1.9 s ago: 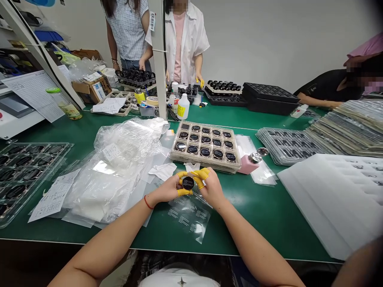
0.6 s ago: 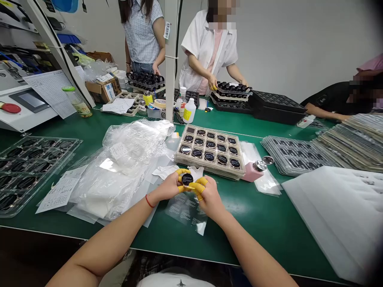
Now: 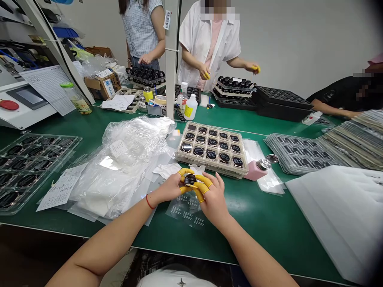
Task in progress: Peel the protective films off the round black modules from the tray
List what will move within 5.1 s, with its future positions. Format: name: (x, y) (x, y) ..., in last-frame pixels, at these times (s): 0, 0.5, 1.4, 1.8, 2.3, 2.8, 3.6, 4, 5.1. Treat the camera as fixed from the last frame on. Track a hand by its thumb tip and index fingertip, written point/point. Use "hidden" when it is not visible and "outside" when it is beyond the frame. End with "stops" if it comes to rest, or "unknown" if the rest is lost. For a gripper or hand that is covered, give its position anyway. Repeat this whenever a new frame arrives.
round black module: (190, 179) (192, 181) (192, 180) (201, 131) (202, 129) (204, 138) (204, 138) hidden hidden
clear plastic tray of black modules: (212, 147) (212, 147) (212, 147) (212, 147) (212, 147) (212, 147) (215, 144) (216, 144) outside
small white card with yellow edge: (192, 186) (192, 185) (209, 179) stops
left hand: (195, 188)/(196, 175) (196, 191)/(198, 178) (197, 192)/(196, 176) (193, 178)/(190, 169) (187, 168)/(185, 162) (187, 160)/(189, 162) (198, 155)/(203, 161) (198, 151)/(206, 161) outside
right hand: (198, 188)/(192, 184) (198, 188)/(194, 186) (211, 175)/(209, 175) (202, 132)/(202, 130) (205, 128)/(203, 127) (211, 159)/(210, 156) (217, 159)/(213, 158) (223, 153)/(216, 152) unknown

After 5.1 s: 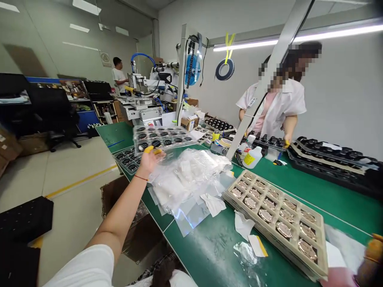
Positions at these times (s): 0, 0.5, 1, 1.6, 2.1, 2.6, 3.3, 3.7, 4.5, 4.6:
clear plastic tray of black modules: (163, 139) (139, 154) (161, 153) stops
round black module: (284, 230) (284, 230) (288, 226) (254, 224) (239, 226) (239, 223) (240, 220) stops
small white wiping cloth: (244, 226) (244, 226) (244, 226) (244, 226) (244, 226) (246, 222) (239, 218) (239, 219) (238, 225) (238, 223)
left hand: (153, 148)/(156, 149) (142, 160)/(147, 156) (206, 176)/(208, 168) (249, 243)/(252, 223) (242, 242)/(252, 225) (242, 238)/(248, 223) (242, 234)/(245, 221) stops

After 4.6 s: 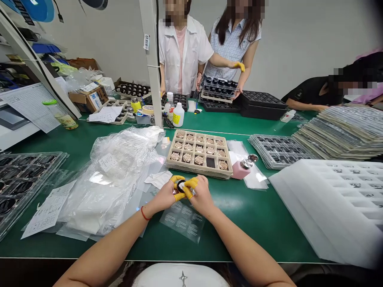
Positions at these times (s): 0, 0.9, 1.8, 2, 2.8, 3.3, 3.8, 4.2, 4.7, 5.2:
round black module: (181, 186) (174, 177) (182, 188) (182, 188) (181, 187) (180, 186) (181, 188) (183, 187) (209, 161) (209, 162)
round black module: (199, 160) (199, 160) (199, 160) (199, 160) (199, 160) (199, 160) (199, 160) (199, 160) (199, 160) (183, 182)
small white wiping cloth: (183, 186) (200, 183) hidden hidden (188, 178) stops
small white card with yellow edge: hidden hidden hidden hidden (198, 185) (190, 178) (186, 177) (195, 181) (206, 187) (206, 187)
left hand: (188, 195)/(186, 181) (178, 184)/(176, 170) (187, 197)/(187, 181) (187, 197)/(186, 181) (188, 195)/(186, 180) (188, 195)/(185, 181) (188, 196)/(186, 181) (188, 196)/(187, 177) (184, 190)/(185, 177) (184, 187)/(185, 176)
right hand: (185, 186)/(184, 186) (202, 179)/(200, 178) (187, 183)/(187, 186) (187, 183)/(187, 186) (197, 179)/(196, 177) (196, 182)/(192, 179) (192, 178)/(189, 174) (189, 183)/(186, 175) (203, 158)/(204, 157) (188, 177)/(184, 177)

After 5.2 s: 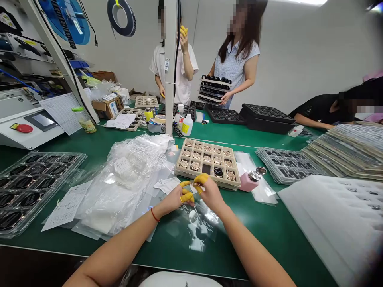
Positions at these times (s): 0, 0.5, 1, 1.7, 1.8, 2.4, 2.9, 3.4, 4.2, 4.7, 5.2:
round black module: (193, 189) (188, 194) (189, 195) (186, 194) (187, 192) (188, 188) (189, 188) (188, 187) (192, 195) stops
small white wiping cloth: (198, 185) (198, 185) (198, 185) (186, 191) (187, 187) (193, 190) (195, 184) stops
left hand: (194, 194)/(194, 184) (195, 203)/(195, 188) (195, 205)/(197, 190) (192, 202)/(195, 190) (193, 203)/(195, 193) (193, 196)/(192, 184) (194, 196)/(192, 183) (192, 195)/(191, 182) (197, 204)/(197, 189) stops
right hand: (197, 185)/(194, 184) (195, 194)/(192, 196) (199, 195)/(196, 193) (189, 197)/(186, 198) (190, 194)/(185, 195) (192, 195)/(187, 195) (204, 183)/(203, 178) (205, 186)/(204, 188) (197, 190)/(196, 192) stops

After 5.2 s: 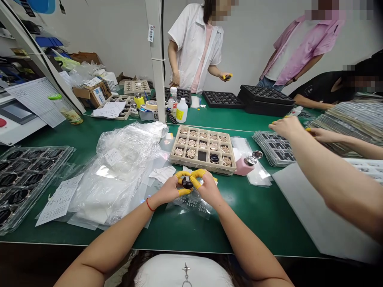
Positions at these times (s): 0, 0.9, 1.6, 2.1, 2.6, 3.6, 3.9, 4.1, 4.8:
round black module: (187, 183) (187, 183) (189, 182) (205, 150) (204, 152) (203, 156) stops
round black module: (190, 154) (190, 154) (190, 154) (190, 154) (190, 154) (187, 185) stops
small white wiping cloth: (187, 170) (187, 170) (187, 170) (187, 170) (187, 170) (187, 170) (187, 170) (187, 170) (184, 180)
small white card with yellow edge: (215, 180) (196, 181) (213, 180) stops
left hand: (192, 191)/(192, 177) (193, 193)/(191, 177) (194, 191)/(192, 176) (189, 183)/(186, 167) (191, 185)/(190, 174) (192, 195)/(197, 176) (192, 192)/(193, 176) (190, 194)/(192, 176) (193, 191)/(194, 178)
right hand: (193, 177)/(191, 178) (201, 184)/(197, 180) (215, 180)/(214, 175) (203, 152)/(201, 150) (191, 153)/(194, 152) (190, 187)/(185, 182) (196, 182)/(193, 182) (208, 176)/(204, 179) (186, 183)/(181, 183)

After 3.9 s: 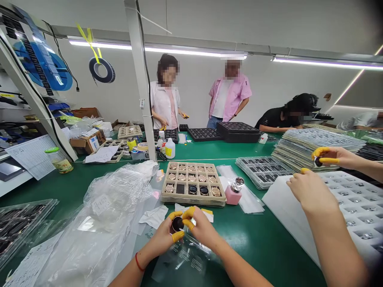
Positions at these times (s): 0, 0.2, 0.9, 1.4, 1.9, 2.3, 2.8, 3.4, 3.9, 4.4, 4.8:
round black module: (177, 224) (177, 225) (177, 225) (175, 217) (170, 211) (170, 209) (176, 218) (178, 219) (180, 223) stops
small white wiping cloth: (181, 208) (181, 208) (175, 219) (176, 222) (186, 210) (183, 208) stops
left hand: (184, 232)/(184, 214) (182, 235)/(183, 213) (185, 231)/(184, 216) (182, 227)/(181, 210) (178, 216)/(171, 203) (175, 216)/(170, 202) (180, 224)/(178, 209) (182, 226)/(179, 208) (186, 232)/(184, 215) stops
right hand: (187, 220)/(184, 221) (200, 211)/(197, 216) (177, 222)/(173, 223) (178, 222)/(175, 224) (190, 215)/(190, 205) (194, 209)/(191, 206) (183, 216)/(181, 216) (190, 207)/(190, 208) (182, 219)/(183, 221) stops

